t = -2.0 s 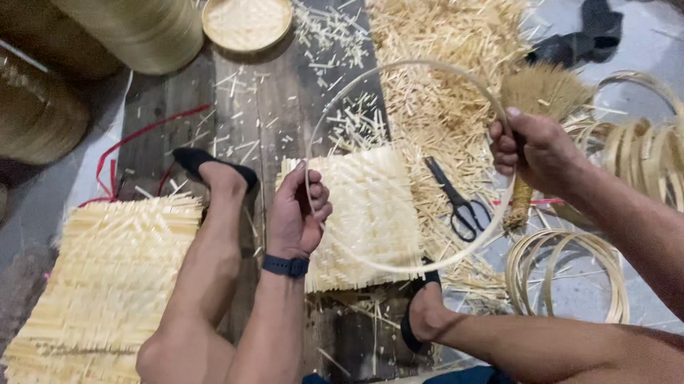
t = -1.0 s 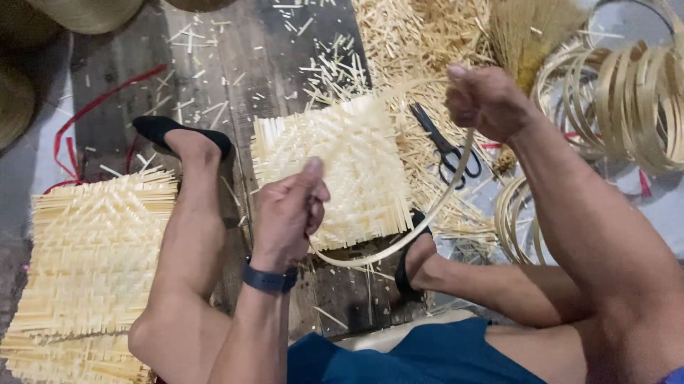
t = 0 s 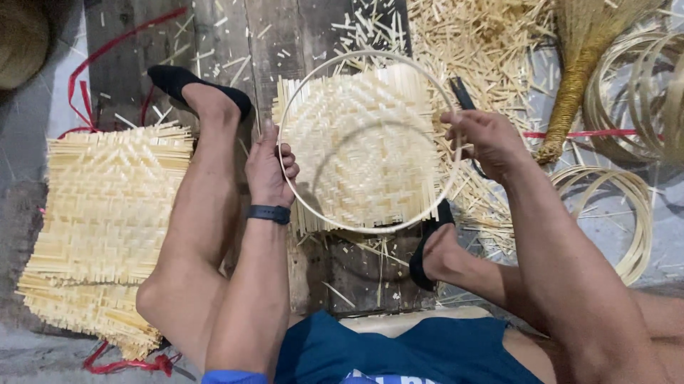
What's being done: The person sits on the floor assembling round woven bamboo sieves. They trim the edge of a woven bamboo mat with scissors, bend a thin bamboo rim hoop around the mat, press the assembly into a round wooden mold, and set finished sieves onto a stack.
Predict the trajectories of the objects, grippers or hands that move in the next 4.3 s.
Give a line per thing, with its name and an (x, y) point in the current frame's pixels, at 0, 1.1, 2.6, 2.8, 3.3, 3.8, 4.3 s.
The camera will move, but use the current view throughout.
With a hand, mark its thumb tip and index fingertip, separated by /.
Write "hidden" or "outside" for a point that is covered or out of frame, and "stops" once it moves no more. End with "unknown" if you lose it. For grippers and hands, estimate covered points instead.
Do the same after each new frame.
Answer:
thin bamboo rim hoop: (370, 141) (364, 151) (375, 171) (373, 166) (373, 160) (370, 156) (365, 153)
woven bamboo mat: (360, 149) (360, 149) (375, 163) (375, 157) (372, 158) (368, 154) (365, 151)
left hand: (270, 125)/(278, 132) (297, 167)/(292, 156) (351, 94)/(351, 91) (354, 97)/(354, 92) (354, 98)/(350, 108) (352, 97)/(347, 114) (321, 106)/(315, 111)
right hand: (449, 118)/(443, 123) (427, 136)/(432, 132) (352, 209)/(345, 196) (347, 202)/(345, 191) (374, 88)/(378, 83) (407, 104)/(409, 128) (411, 107)/(407, 137)

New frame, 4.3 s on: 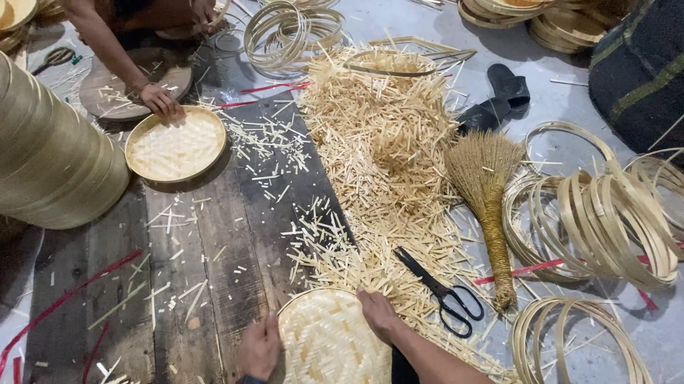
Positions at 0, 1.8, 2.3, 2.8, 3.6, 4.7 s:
thin bamboo rim hoop: (331, 345) (331, 341) (354, 366) (363, 356) (356, 357) (358, 368)
round wooden mold: hidden hidden (354, 366) (363, 354) (356, 354) (358, 365)
black scissors: (440, 292) (440, 292) (440, 292) (454, 290) (458, 345) (398, 318)
right hand: (360, 286)/(367, 312) (402, 300)/(397, 292) (408, 333)/(411, 322) (470, 332)/(483, 306) (464, 363)/(475, 350) (428, 337)/(433, 315)

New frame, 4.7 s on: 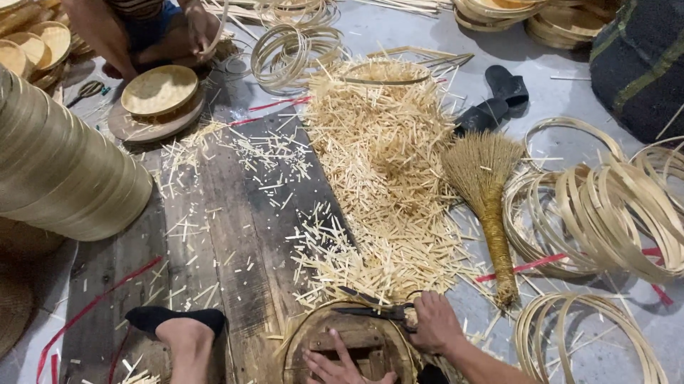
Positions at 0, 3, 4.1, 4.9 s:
thin bamboo rim hoop: (348, 356) outside outside outside
round wooden mold: (348, 354) outside outside outside
black scissors: (390, 313) (408, 333) (390, 336) (406, 340)
left hand: (374, 371)/(331, 329) outside/(339, 379) outside outside/(340, 380)
right hand: (418, 331)/(424, 310) (425, 339)/(427, 331) (406, 348)/(415, 331) (420, 343)/(426, 337)

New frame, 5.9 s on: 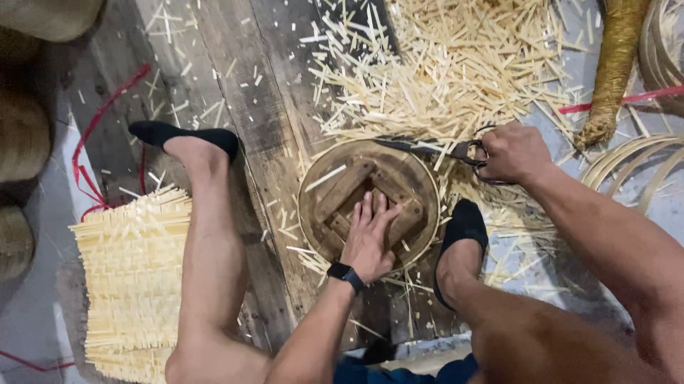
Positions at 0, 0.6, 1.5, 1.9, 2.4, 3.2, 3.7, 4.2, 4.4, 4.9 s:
thin bamboo rim hoop: (369, 207) (368, 210) (372, 208) (372, 208) (375, 212) (369, 214) (366, 209) (376, 185) (378, 183) (331, 221)
round wooden mold: (369, 206) (368, 209) (373, 208) (373, 208) (376, 213) (369, 216) (366, 210) (373, 188) (373, 189) (313, 252)
black scissors: (457, 151) (477, 134) (493, 151) (471, 143) (487, 125) stops
left hand: (386, 252)/(396, 203) (369, 264)/(390, 215) (360, 254)/(377, 241) (364, 261)/(381, 233) (378, 142)/(373, 140) (318, 164)/(313, 167) (304, 228)/(303, 229) (365, 238)/(358, 237) (367, 243)/(354, 245) (346, 247)/(330, 233)
right hand: (478, 169)/(490, 149) (499, 153)/(516, 154) (492, 167)/(518, 163) (483, 166)/(498, 156) (430, 181)/(434, 182) (432, 202)/(438, 201) (426, 204)/(433, 199) (444, 184)/(449, 188) (450, 176)/(458, 181) (388, 187)/(388, 157)

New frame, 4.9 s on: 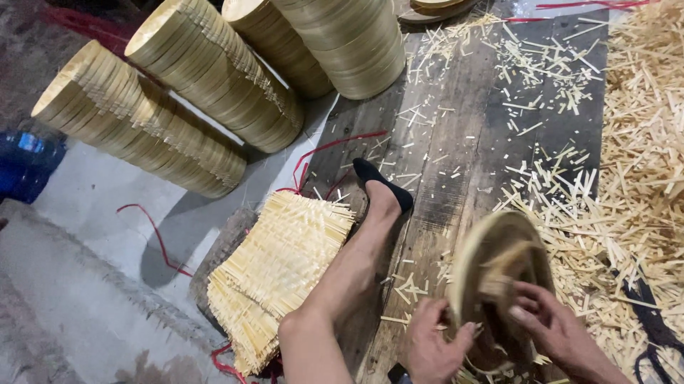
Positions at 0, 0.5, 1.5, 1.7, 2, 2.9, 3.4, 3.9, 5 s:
thin bamboo rim hoop: (494, 290) (465, 288) (455, 66) stops
woven bamboo mat: hidden (464, 291) (455, 66) stops
round wooden mold: (508, 288) (621, 323) (546, 290) (532, 294) (487, 280) (463, 288) (463, 288) hidden hidden
woven bamboo mat: (283, 256) (283, 256) (283, 256) (283, 256) (275, 248) (283, 244) (428, 203) (497, 282) (499, 284)
left hand: (469, 326)/(454, 310) (418, 319)/(423, 319) (323, 271)/(311, 258) (311, 285)/(303, 279) (299, 277)/(291, 285) (314, 276)/(311, 273) (423, 295)/(431, 275) (430, 272)/(412, 267) (435, 273)/(421, 268)
right hand: (516, 309)/(522, 290) (682, 349)/(671, 334) (638, 330)/(599, 317) (607, 348)/(586, 338) (544, 348)/(538, 358) (569, 347)/(558, 358) (622, 308)/(582, 301) (603, 314)/(604, 311) (511, 322)/(515, 296)

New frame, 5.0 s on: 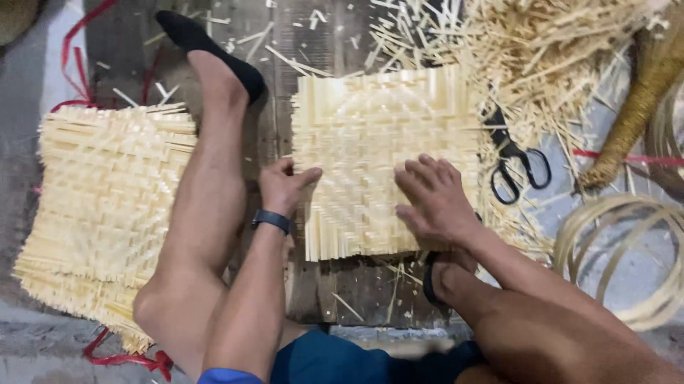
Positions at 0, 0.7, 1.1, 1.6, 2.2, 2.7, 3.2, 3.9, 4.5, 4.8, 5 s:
thin bamboo rim hoop: hidden (638, 273) outside (534, 165) (403, 146) (383, 163) (375, 162) (377, 174) (380, 181) stops
left hand: (317, 170)/(301, 167) (305, 166)/(259, 145) (305, 170)/(263, 141) (349, 132)/(381, 149) (259, 140)/(276, 162) (293, 163)/(287, 150) (301, 177)/(292, 167) (302, 178)/(296, 174) (321, 137)/(312, 123) (377, 96)/(376, 95) (372, 95)/(369, 93)
right hand: (401, 201)/(402, 173) (609, 291)/(641, 298) outside outside (558, 164)/(544, 120) (469, 163)/(472, 143) (451, 159)/(458, 151) (450, 164)/(457, 162) (395, 200)/(413, 163) (354, 254)/(353, 209) (360, 210)/(363, 177)

